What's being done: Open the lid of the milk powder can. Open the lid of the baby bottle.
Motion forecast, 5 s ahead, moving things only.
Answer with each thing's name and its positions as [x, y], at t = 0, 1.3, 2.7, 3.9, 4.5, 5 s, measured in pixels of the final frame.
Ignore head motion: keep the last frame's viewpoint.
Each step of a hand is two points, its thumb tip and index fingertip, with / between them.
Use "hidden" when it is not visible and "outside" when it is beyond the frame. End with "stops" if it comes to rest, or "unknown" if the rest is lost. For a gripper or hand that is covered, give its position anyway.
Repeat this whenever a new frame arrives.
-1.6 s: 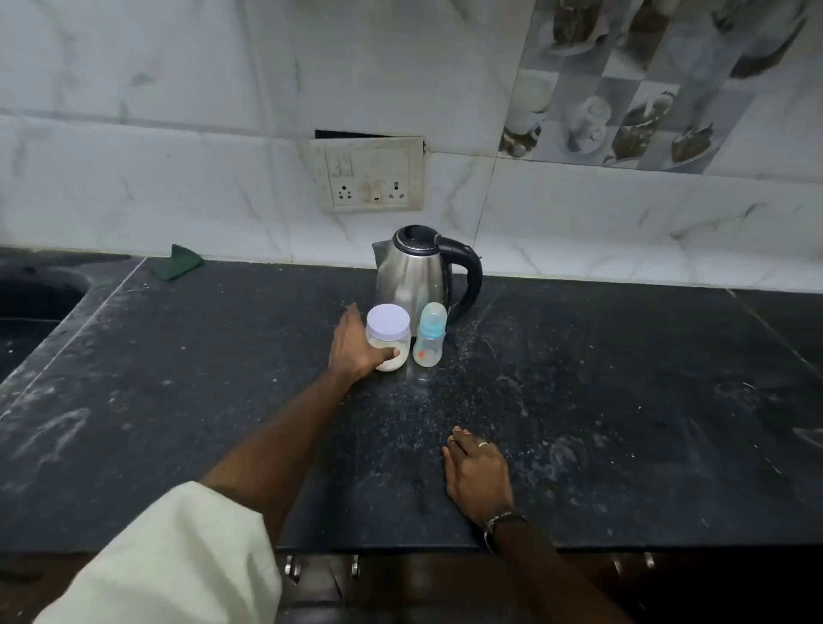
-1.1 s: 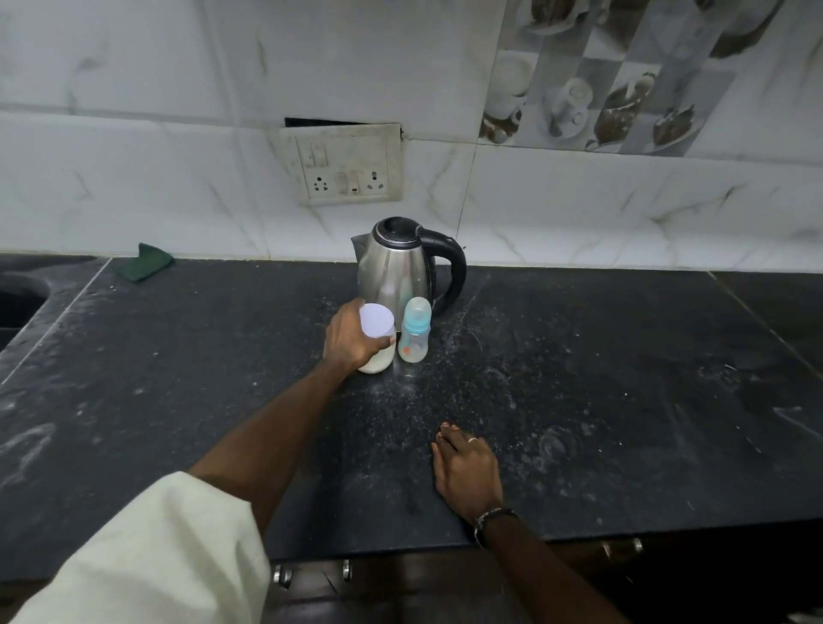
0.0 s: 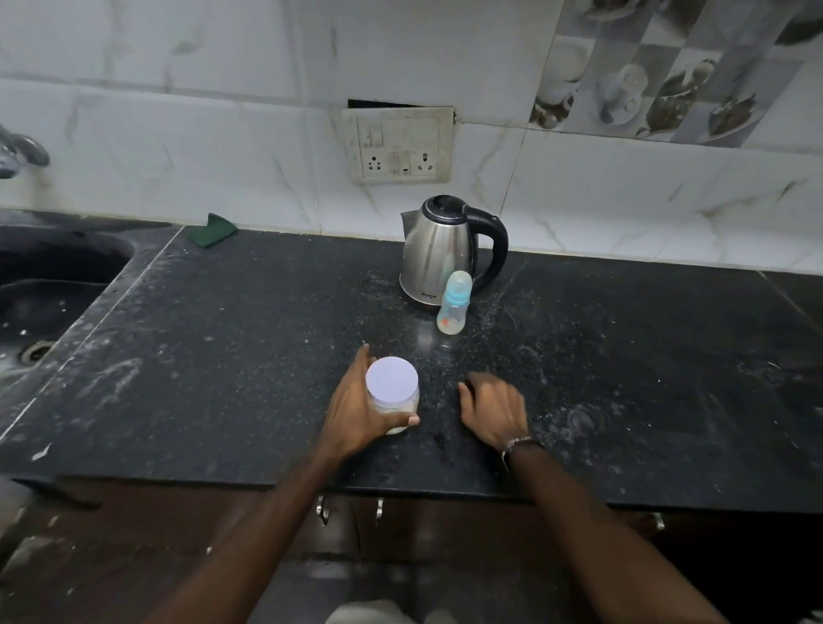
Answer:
round lavender lid: [392, 380] [378, 381] [432, 403] [422, 452] stops
clear baby bottle: [451, 318] [451, 318] [451, 318] [451, 318] [453, 316] [458, 362]
clear plastic bottle cap: [459, 282] [459, 282] [459, 282] [459, 282] [454, 284] [463, 325]
blue bottle ring with nipple: [457, 297] [457, 297] [457, 297] [457, 297] [450, 299] [459, 342]
left hand: [418, 419]/[364, 346] [408, 429]/[383, 385] [410, 434]/[382, 377] stops
right hand: [463, 382]/[470, 387] [370, 409]/[374, 371] [435, 410]/[452, 374] [451, 322]/[475, 303] [455, 303]/[452, 277] [463, 344]/[462, 315]

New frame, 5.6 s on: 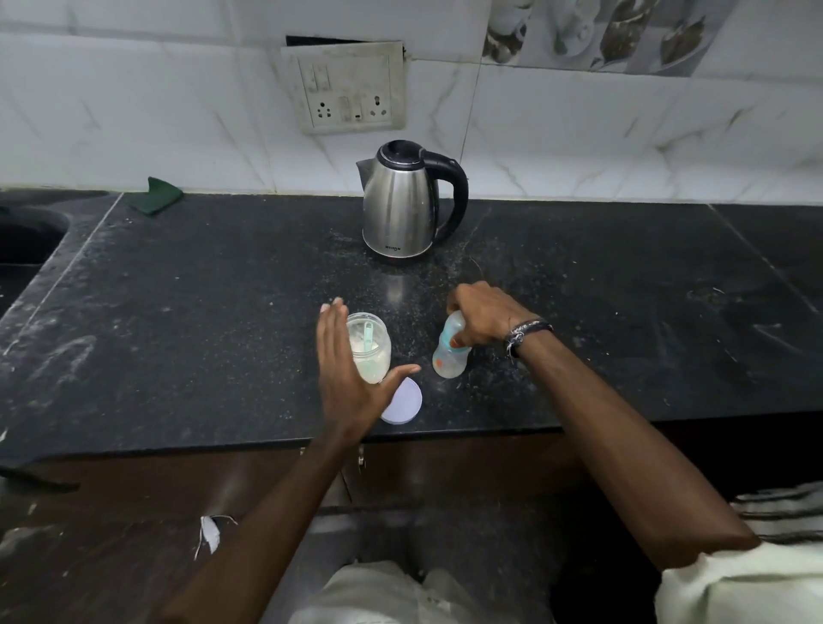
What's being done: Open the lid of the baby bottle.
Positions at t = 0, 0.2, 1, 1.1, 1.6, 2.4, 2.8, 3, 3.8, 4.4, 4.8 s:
clear plastic bottle cap: [457, 320] [463, 332] [484, 309] [487, 306] [499, 293] [511, 343] stops
blue bottle ring with nipple: [450, 338] [458, 348] [464, 356] [463, 357] [467, 347] [466, 347] [466, 347] [464, 353] [462, 345] stops
left hand: [416, 362]/[338, 307] [465, 365]/[408, 301] [477, 373]/[457, 354] [476, 375]/[460, 355] [473, 376]/[457, 345] [474, 377]/[456, 342] [472, 377]/[456, 342] [473, 375]/[458, 352] [475, 372]/[457, 358] [472, 374]/[449, 368] [472, 375]/[453, 365]
right hand: [452, 347]/[454, 315] [463, 359]/[465, 325] [441, 331]/[463, 327] [447, 338]/[464, 326] [491, 306]/[503, 291] [502, 368]/[521, 322] [470, 283]/[495, 310] [440, 330]/[469, 330] [455, 336]/[464, 336] [446, 348]/[473, 337] [454, 354]/[461, 334]

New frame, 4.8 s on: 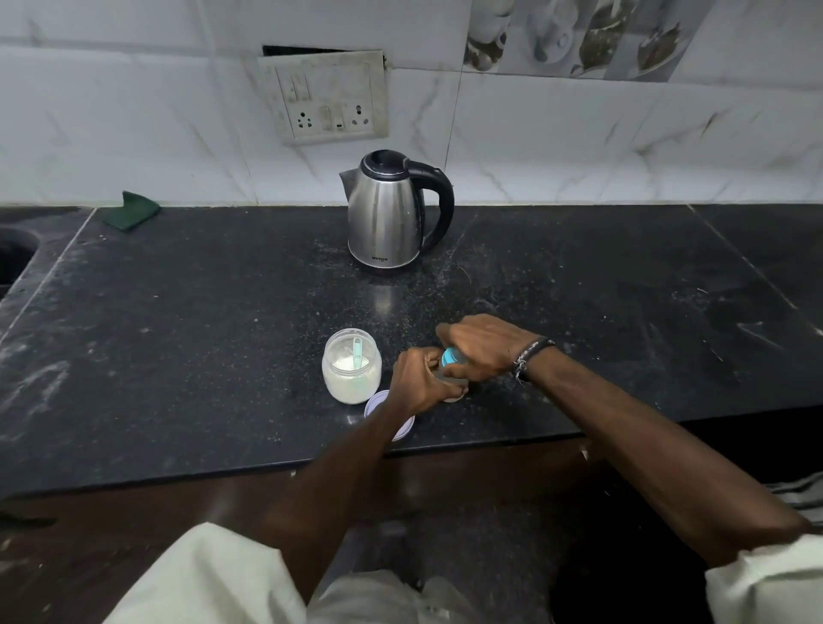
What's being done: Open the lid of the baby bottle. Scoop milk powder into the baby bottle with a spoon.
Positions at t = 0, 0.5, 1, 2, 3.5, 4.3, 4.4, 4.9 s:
clear plastic bottle cap: [505, 358] [505, 358] [505, 358] [505, 358] hidden [508, 331] [509, 338] [510, 346]
blue bottle ring with nipple: [451, 358] [455, 369] [456, 351] [434, 331] [485, 366] stops
left hand: [465, 388]/[445, 378] [467, 391]/[449, 372] [467, 391]/[452, 374] [467, 391]/[453, 363] stops
right hand: [446, 369]/[452, 347] [425, 345]/[456, 331] [468, 359]/[452, 339] [478, 354]/[474, 325] [482, 379]/[482, 351] [518, 345]/[509, 319] [519, 352]/[514, 334] [509, 367]/[511, 332]

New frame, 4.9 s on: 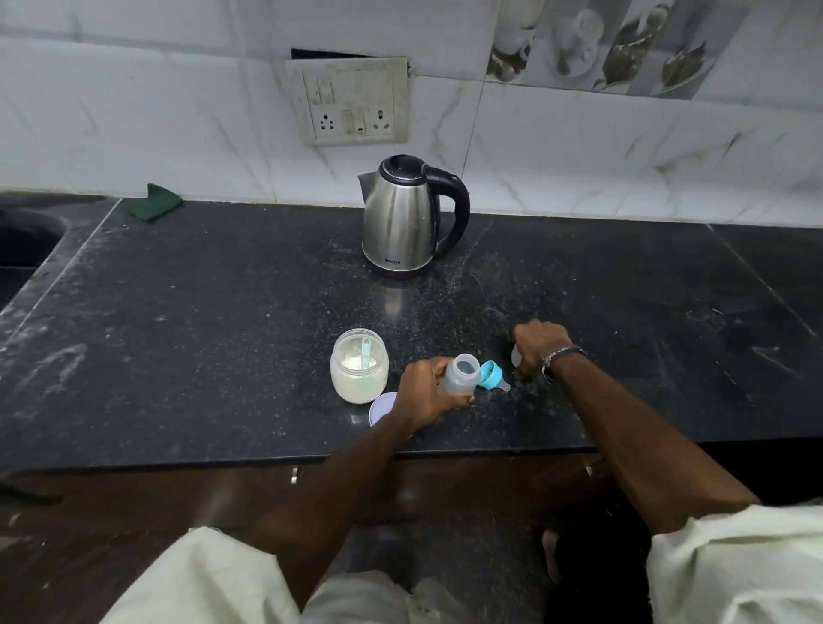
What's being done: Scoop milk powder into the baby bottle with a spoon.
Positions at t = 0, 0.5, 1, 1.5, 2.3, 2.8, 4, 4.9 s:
clear baby bottle: [460, 378] [451, 393] [451, 393] [451, 393] [451, 393] [451, 393] [451, 393] [466, 380]
small pale green scoop: [365, 350] [365, 350] [365, 350] hidden hidden [363, 352] [413, 321] [486, 350]
left hand: [473, 400]/[460, 368] [482, 409]/[436, 334] [399, 373]/[303, 322] [387, 388]/[348, 341] [383, 388]/[341, 343] [384, 390]/[346, 343] [426, 389]/[345, 326] [477, 393]/[461, 363]
right hand: [516, 377]/[520, 342] [523, 374]/[521, 335] [374, 317]/[376, 321] [369, 341]/[363, 330] [348, 357]/[370, 347] [363, 338]/[382, 343] [433, 306]/[453, 321] [503, 336]/[525, 353]

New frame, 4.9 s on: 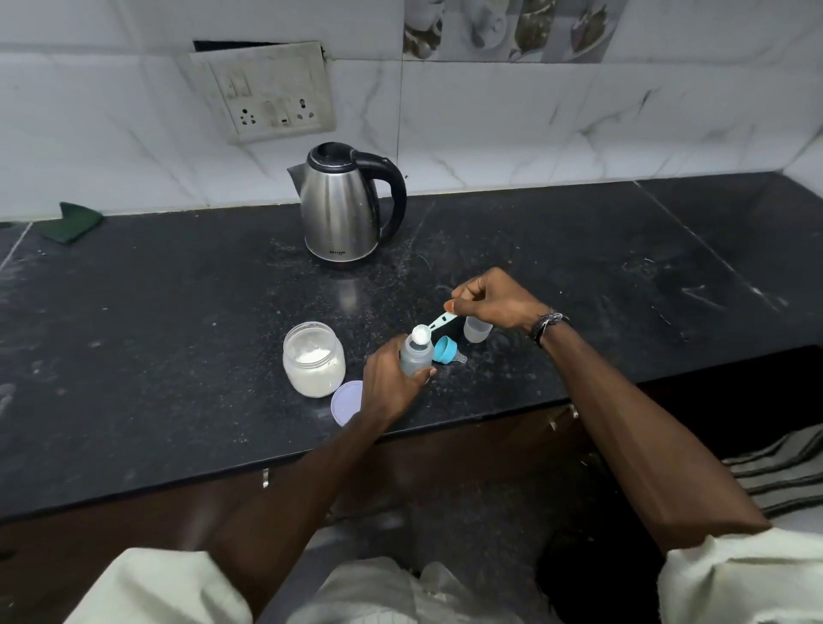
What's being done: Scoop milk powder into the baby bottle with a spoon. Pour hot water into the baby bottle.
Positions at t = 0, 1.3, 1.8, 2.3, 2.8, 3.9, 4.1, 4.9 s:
small pale green scoop: [435, 325] [417, 339] [417, 337] [403, 297] [313, 341] [323, 354] stops
right hand: [449, 310]/[472, 323] [411, 345]/[422, 333] [412, 341]/[427, 329] [412, 278]/[434, 278] [311, 317]/[341, 317] [331, 282]/[352, 300] [356, 248]/[370, 287] [397, 190]/[393, 200]

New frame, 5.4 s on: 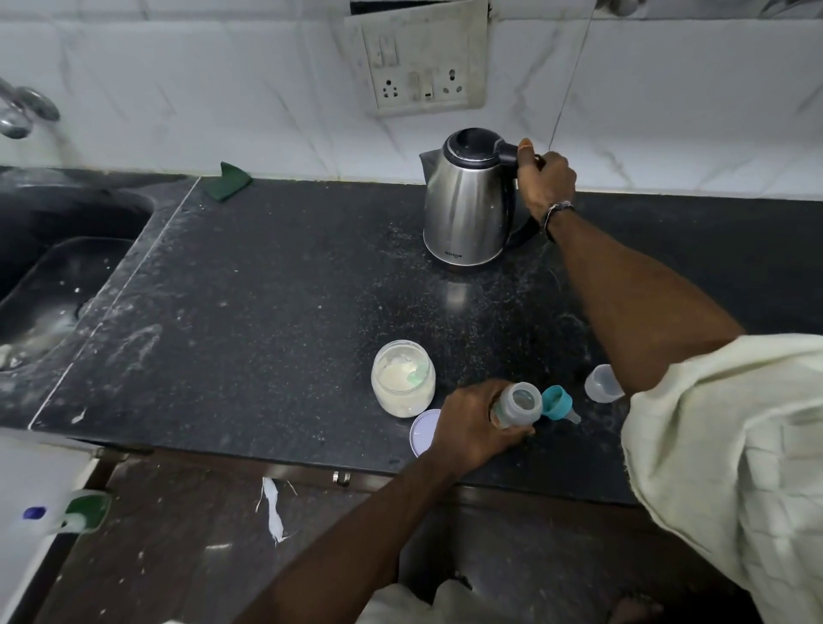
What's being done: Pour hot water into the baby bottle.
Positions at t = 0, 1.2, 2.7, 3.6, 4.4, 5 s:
steel electric kettle: [468, 201] [601, 295] [620, 380] [616, 382] stops
right hand: [527, 139]/[530, 171] [700, 163]/[719, 201] [615, 280]/[649, 295] [609, 283]/[648, 297] [606, 286]/[647, 297] [603, 286]/[641, 299]

